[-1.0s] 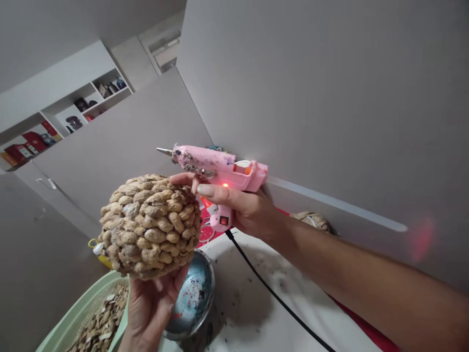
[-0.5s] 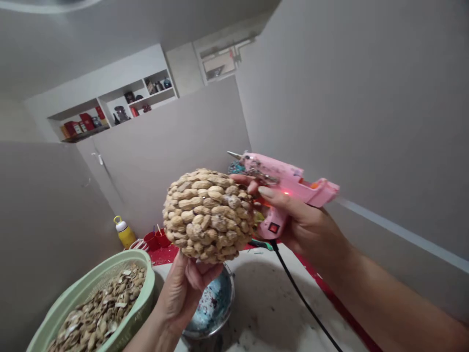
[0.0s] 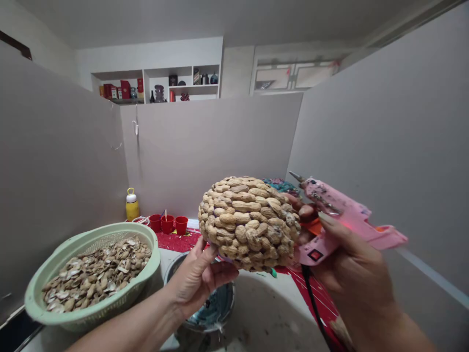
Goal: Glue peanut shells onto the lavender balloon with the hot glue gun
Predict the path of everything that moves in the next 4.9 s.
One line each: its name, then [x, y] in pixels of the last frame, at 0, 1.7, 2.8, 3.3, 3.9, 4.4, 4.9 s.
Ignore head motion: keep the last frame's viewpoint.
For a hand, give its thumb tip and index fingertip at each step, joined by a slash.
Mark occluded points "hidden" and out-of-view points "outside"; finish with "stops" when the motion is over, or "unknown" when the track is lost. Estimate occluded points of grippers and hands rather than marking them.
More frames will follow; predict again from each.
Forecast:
lavender balloon covered in peanut shells: [248, 223] [234, 210] [227, 208] [223, 212] [217, 210] [208, 203] [208, 201]
pink hot glue gun: [344, 219] [308, 228] [336, 247] [345, 239] [315, 212] [345, 211] [354, 212]
left hand: [216, 243]/[218, 228] [219, 249]/[183, 211] [214, 242]/[186, 215] [206, 233]/[204, 230] [200, 230]/[196, 238] [194, 232]/[191, 233] [193, 233]/[193, 233]
right hand: [316, 211]/[308, 212] [276, 221]/[274, 207] [292, 236]/[289, 229] [292, 221]/[287, 212] [297, 211]/[286, 213] [329, 202]/[309, 198] [335, 202]/[313, 193]

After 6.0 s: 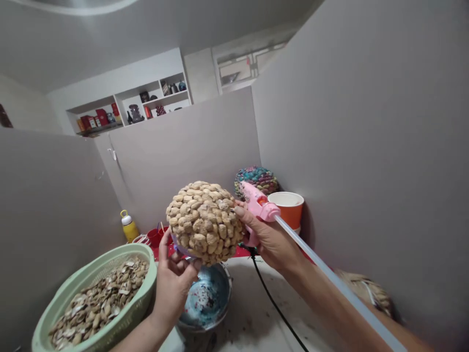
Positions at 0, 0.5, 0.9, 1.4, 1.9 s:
lavender balloon covered in peanut shells: [207, 223] [191, 266] [194, 279] [196, 282] [199, 289]
pink hot glue gun: [258, 204] [228, 231] [226, 238] [226, 239] [224, 242]
left hand: [199, 255]/[169, 230] [176, 307]/[159, 269] [181, 345]/[168, 291] [168, 341]/[157, 294] outside/[156, 303]
right hand: [233, 209]/[227, 200] [211, 242]/[219, 245] [211, 251]/[219, 254] [213, 248]/[217, 250] [212, 258]/[214, 251]

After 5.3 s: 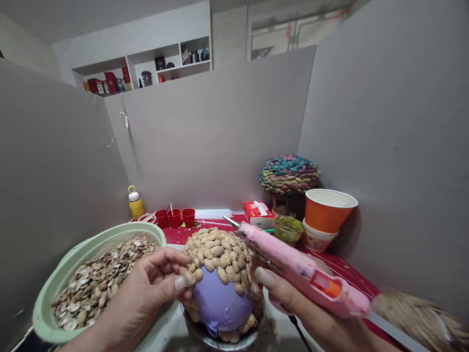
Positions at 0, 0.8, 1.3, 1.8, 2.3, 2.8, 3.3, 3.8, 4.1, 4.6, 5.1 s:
pink hot glue gun: [299, 270] [280, 280] [281, 263] [281, 250] [282, 238] [288, 350] [286, 345] [292, 349] [292, 346] outside outside
peanut shell piece: [185, 272] [232, 293] [226, 305] [209, 296] [194, 283] [237, 349] [240, 339] [245, 348] [245, 348] outside outside
left hand: [191, 280]/[189, 267] [227, 302]/[220, 281] [226, 299]/[225, 308] [216, 297]/[212, 291] [203, 287]/[197, 277] outside/[231, 342] [250, 350]/[233, 336] outside/[238, 348] [252, 351]/[240, 343] outside outside
right hand: [255, 280]/[270, 297] [239, 299]/[246, 305] unknown

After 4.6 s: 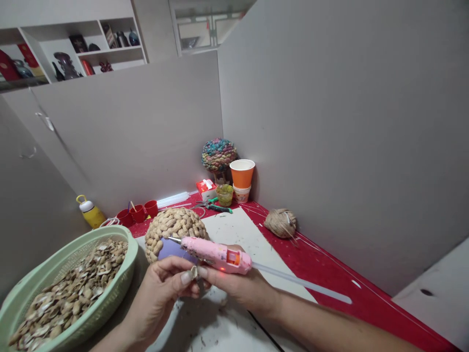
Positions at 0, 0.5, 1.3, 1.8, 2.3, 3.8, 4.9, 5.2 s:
pink hot glue gun: [216, 255] [218, 256] [230, 256] [224, 271] stops
peanut shell piece: [195, 273] [195, 277] [173, 256] [170, 253] [171, 253] [171, 254] [168, 250] [167, 250]
left hand: [194, 275]/[195, 275] [193, 278]/[193, 277] [173, 259]/[172, 258] [169, 256]/[168, 251] [171, 257]/[169, 252] [170, 258]/[167, 252] [167, 255]/[163, 249] [167, 254]/[163, 248]
right hand: [193, 270]/[182, 256] [194, 274]/[190, 278] [208, 272]/[206, 263] [206, 285]/[223, 282] stops

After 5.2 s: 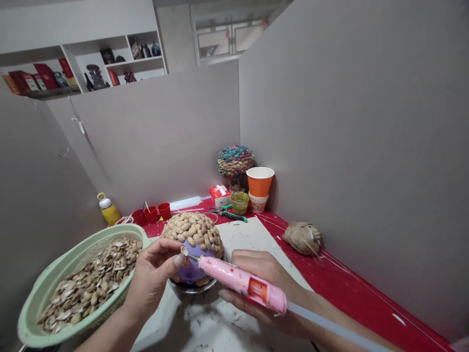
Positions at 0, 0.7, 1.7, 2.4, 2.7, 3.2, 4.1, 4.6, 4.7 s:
pink hot glue gun: [240, 282] [240, 281] [240, 282] [239, 282] [238, 280] [252, 236] [215, 203] stops
peanut shell piece: [184, 252] [189, 256] [187, 252] [185, 251] [183, 251] [156, 242] hidden hidden hidden
left hand: [184, 255]/[180, 249] [187, 262]/[185, 255] [186, 258]/[184, 252] [184, 255]/[180, 249] [183, 256]/[177, 249] [157, 247]/[152, 238] [172, 257]/[180, 249] stops
right hand: [222, 289]/[242, 295] [222, 291]/[244, 294] [222, 287]/[241, 295] [220, 288]/[240, 295] [220, 285]/[236, 293] [229, 238]/[223, 227] [204, 208]/[198, 204] [205, 211]/[200, 215] [205, 212]/[199, 215]

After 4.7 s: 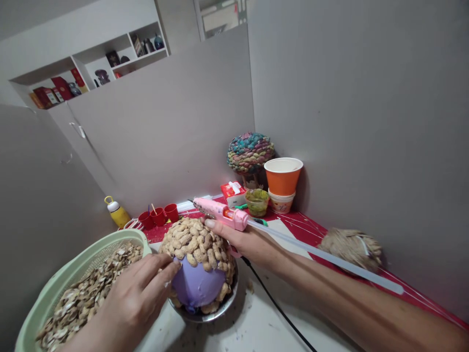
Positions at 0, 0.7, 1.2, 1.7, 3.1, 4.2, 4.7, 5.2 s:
left hand: [167, 278]/[179, 269] [173, 276]/[178, 271] [166, 278]/[171, 272] [168, 273]/[175, 265] [169, 271]/[171, 267] [171, 272]/[173, 270] [174, 268]/[172, 273] [175, 268]/[172, 275]
right hand: [205, 222]/[200, 224] [205, 225]/[209, 235] stops

